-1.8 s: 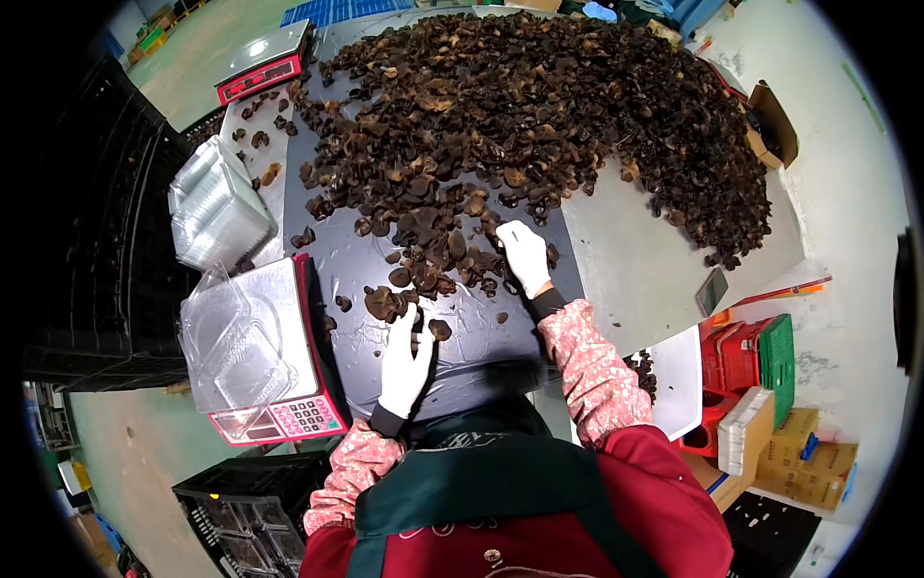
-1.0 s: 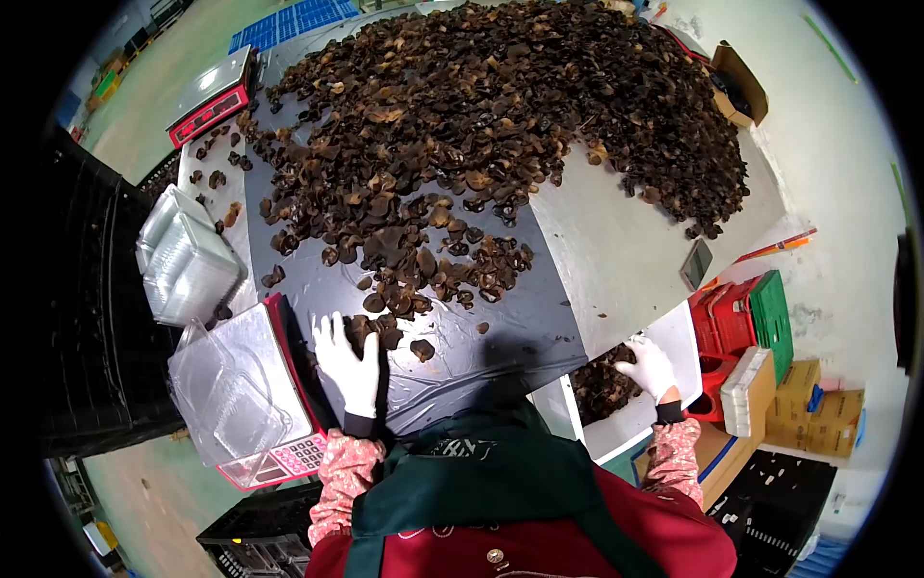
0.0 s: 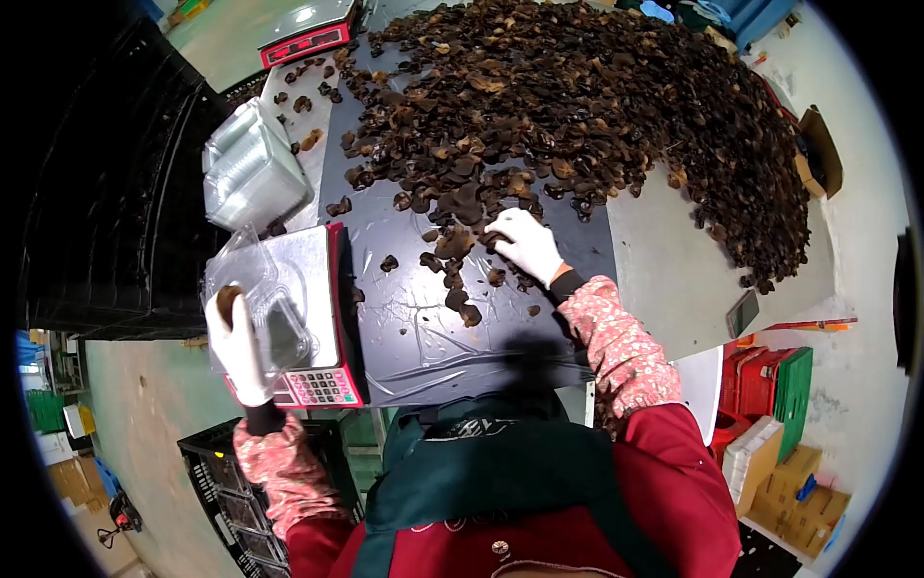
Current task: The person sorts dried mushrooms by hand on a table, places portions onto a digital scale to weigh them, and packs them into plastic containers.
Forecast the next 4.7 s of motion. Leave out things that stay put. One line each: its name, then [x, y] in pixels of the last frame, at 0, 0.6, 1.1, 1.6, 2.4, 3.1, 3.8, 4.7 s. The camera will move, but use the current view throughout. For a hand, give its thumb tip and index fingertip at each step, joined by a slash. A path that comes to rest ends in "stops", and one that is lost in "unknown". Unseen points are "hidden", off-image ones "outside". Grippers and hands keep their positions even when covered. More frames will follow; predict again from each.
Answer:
small bunch of dried mushrooms: [228, 302] [247, 349] [254, 343] [254, 343] hidden hidden hidden hidden
handful of dark dried mushrooms: [488, 236] [250, 306] [270, 315] [270, 315] hidden hidden hidden hidden
small bunch of dark mushrooms: hidden hidden hidden hidden [452, 264] [437, 276] [457, 280] [252, 330]
left hand: [236, 299]/[232, 289] [261, 357]/[217, 320] [228, 359]/[204, 326] [419, 325]/[401, 296] [455, 272]/[449, 263] [423, 257]/[431, 255] [452, 296]/[454, 282] [252, 346]/[245, 322]
right hand: [497, 243]/[491, 231] [230, 317]/[224, 299] [334, 270]/[333, 264] [467, 279]/[475, 279] [513, 249]/[513, 229] [544, 239]/[547, 230] [647, 372]/[659, 364] [444, 300]/[441, 286]

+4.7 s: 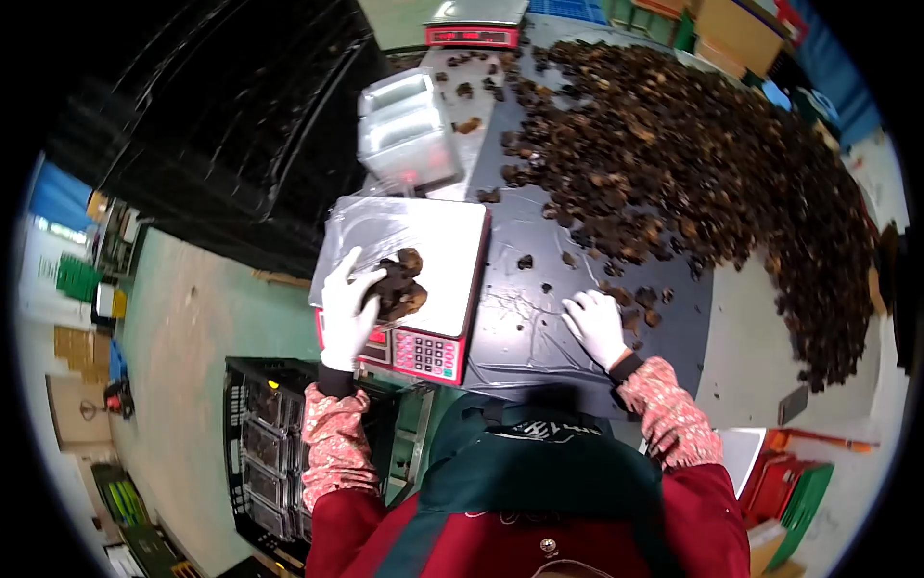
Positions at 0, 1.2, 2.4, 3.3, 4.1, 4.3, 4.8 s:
few dark mushroom pieces: hidden hidden [577, 300] [601, 310] [523, 343] [449, 326] hidden
few brown mushroom pieces: hidden hidden [709, 310] [662, 317] [602, 335] [531, 304] [422, 251]
left hand: [373, 299]/[378, 273] [362, 305]/[319, 269] [576, 294]/[579, 283] [612, 310]/[614, 301] [520, 338]/[524, 334] [440, 320]/[440, 313] [375, 264]/[364, 240]
right hand: [566, 318]/[568, 305] [413, 268]/[410, 248] [718, 317]/[711, 296] [664, 321]/[665, 313] [583, 312]/[579, 315] [507, 289]/[505, 293] [415, 265]/[407, 237]

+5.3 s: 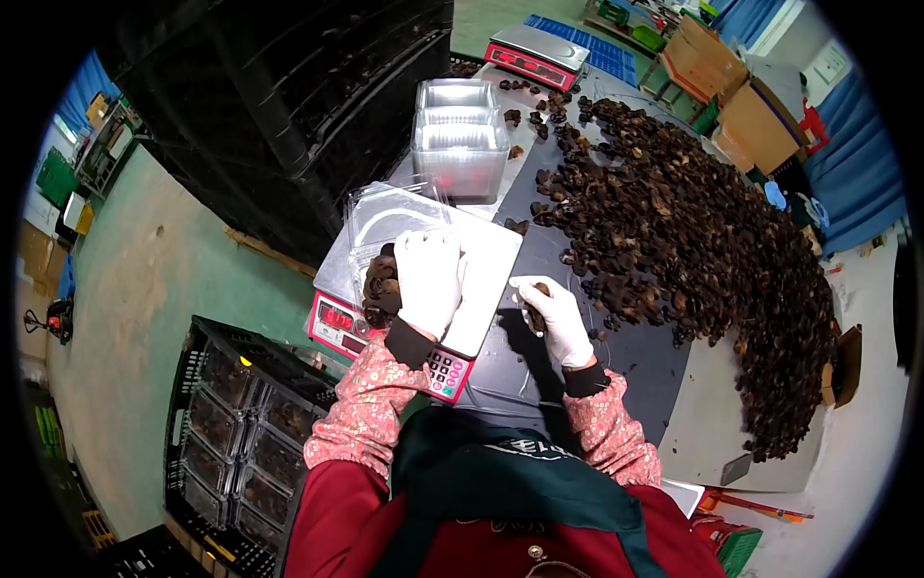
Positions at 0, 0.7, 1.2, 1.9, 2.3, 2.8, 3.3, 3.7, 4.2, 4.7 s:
clear plastic clamshell container: [401, 254] [401, 254] [401, 254] [401, 254] [401, 254] [401, 254] [406, 256] [411, 263] [429, 288] [267, 386]
few brown mushroom pieces: [536, 306] [500, 272] [471, 244] hidden hidden hidden hidden hidden hidden hidden
brown dried mushroom piece: hidden [333, 351] [448, 400] [485, 372] hidden hidden hidden hidden hidden hidden
left hand: [464, 257]/[457, 242] [316, 353]/[321, 336] [442, 390]/[450, 380] [481, 368]/[484, 353] [600, 380]/[610, 363] [573, 403]/[584, 391] [358, 322]/[349, 299] [357, 315]/[362, 297] [374, 329]/[373, 307] [264, 424]/[260, 413]
right hand: [523, 286]/[516, 286] [487, 246]/[480, 254] [457, 224]/[456, 224] [532, 318]/[528, 328] [602, 381]/[589, 388] [666, 510]/[665, 515] [569, 273]/[577, 250] [483, 189]/[457, 200] [478, 313]/[472, 331] [325, 465]/[308, 445]

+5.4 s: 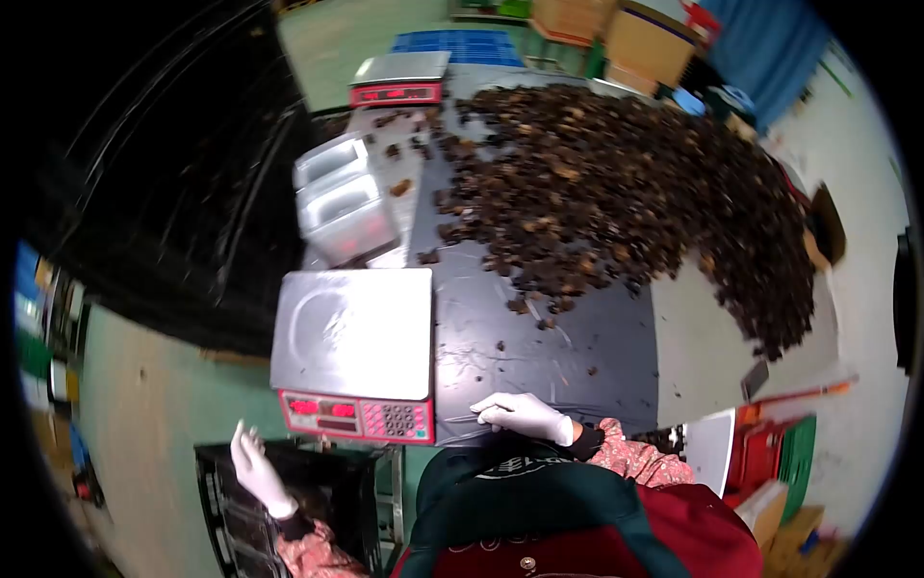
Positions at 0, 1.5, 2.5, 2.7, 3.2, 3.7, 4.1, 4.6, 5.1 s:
left hand: [247, 435]/[242, 423] [383, 406]/[375, 398] [580, 313]/[575, 301] [577, 341]/[577, 334] [537, 296]/[537, 281] [517, 311]/[516, 302] [551, 336]/[548, 329] [536, 316]/[541, 316] [572, 275]/[569, 259]
right hand: [484, 416]/[475, 412] [537, 237]/[542, 230] [691, 441]/[696, 433] [692, 383]/[693, 376] [583, 273]/[578, 262] [527, 228]/[527, 197] [563, 255]/[563, 243] [553, 291]/[556, 291] [703, 424]/[699, 426]

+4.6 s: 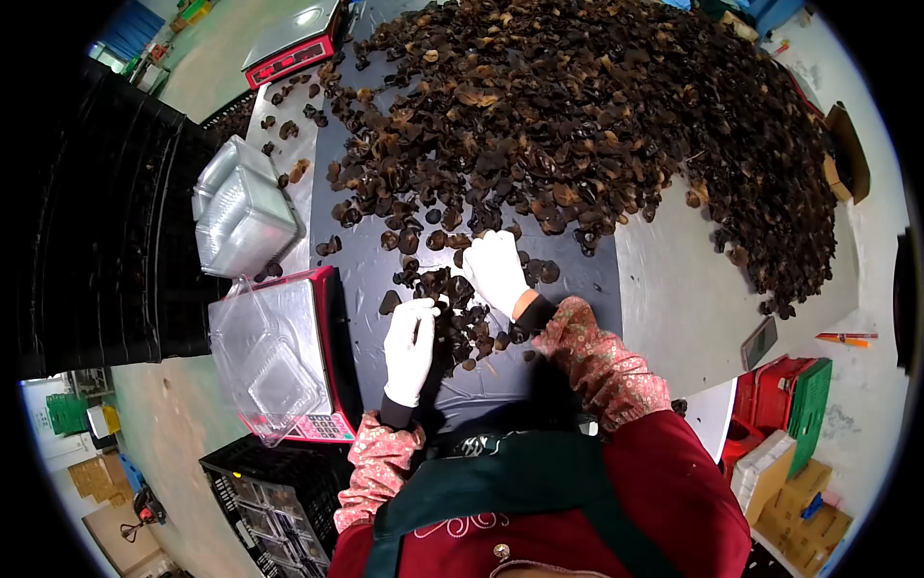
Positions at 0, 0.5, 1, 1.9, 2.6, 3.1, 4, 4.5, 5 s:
left hand: [426, 316]/[433, 315] [477, 250]/[472, 228] [436, 294]/[435, 290] [394, 298]/[385, 296] [257, 399]/[247, 387] [399, 316]/[386, 295] [256, 411]/[240, 387] [459, 381]/[448, 345] [379, 324]/[364, 301]
right hand: [469, 265]/[473, 263] [672, 427]/[665, 430] [561, 323]/[560, 308] [427, 297]/[411, 236] [409, 304]/[403, 247] [436, 258]/[437, 247] [269, 426]/[246, 400] [495, 359]/[498, 301] [444, 314]/[428, 275]

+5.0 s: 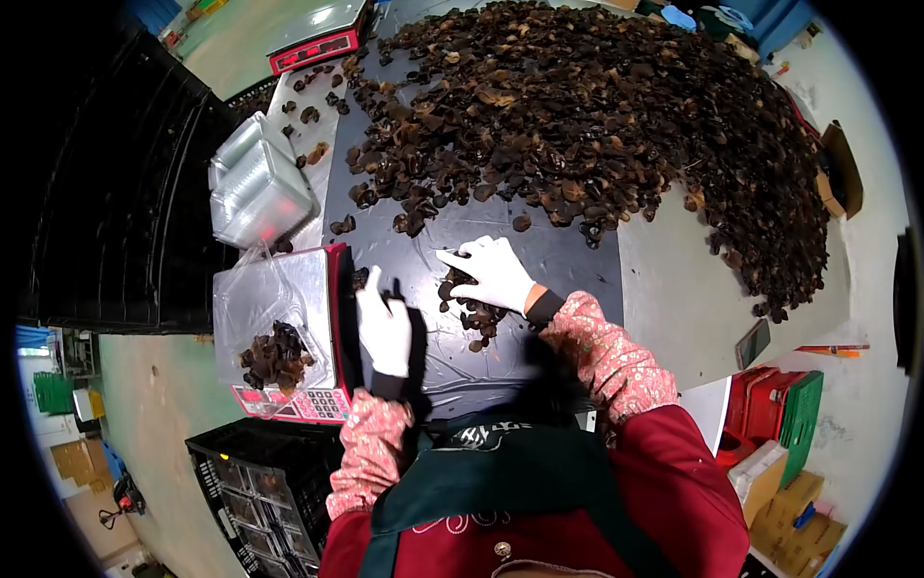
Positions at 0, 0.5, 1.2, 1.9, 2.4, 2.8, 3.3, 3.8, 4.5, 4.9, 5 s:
dark dried mushroom clump: [360, 279] [359, 282] [240, 385] hidden hidden hidden hidden hidden hidden hidden hidden
left hand: [391, 298]/[379, 274] [378, 288]/[367, 282] [247, 382]/[235, 378] [284, 399]/[227, 362] [259, 400]/[225, 371] [204, 470]/[198, 457] [212, 449]/[211, 433] [219, 419]/[220, 407] [209, 462]/[209, 448] [203, 469]/[203, 454] [205, 459]/[206, 444]
right hand: [455, 293]/[442, 253] [523, 303]/[516, 275] [497, 271]/[495, 256] [259, 389]/[234, 348] [373, 236]/[371, 191] [387, 212]/[374, 200] [426, 209]/[432, 194] [322, 284]/[322, 272] [430, 260]/[417, 247] [426, 292]/[419, 282] [416, 293]/[411, 288]

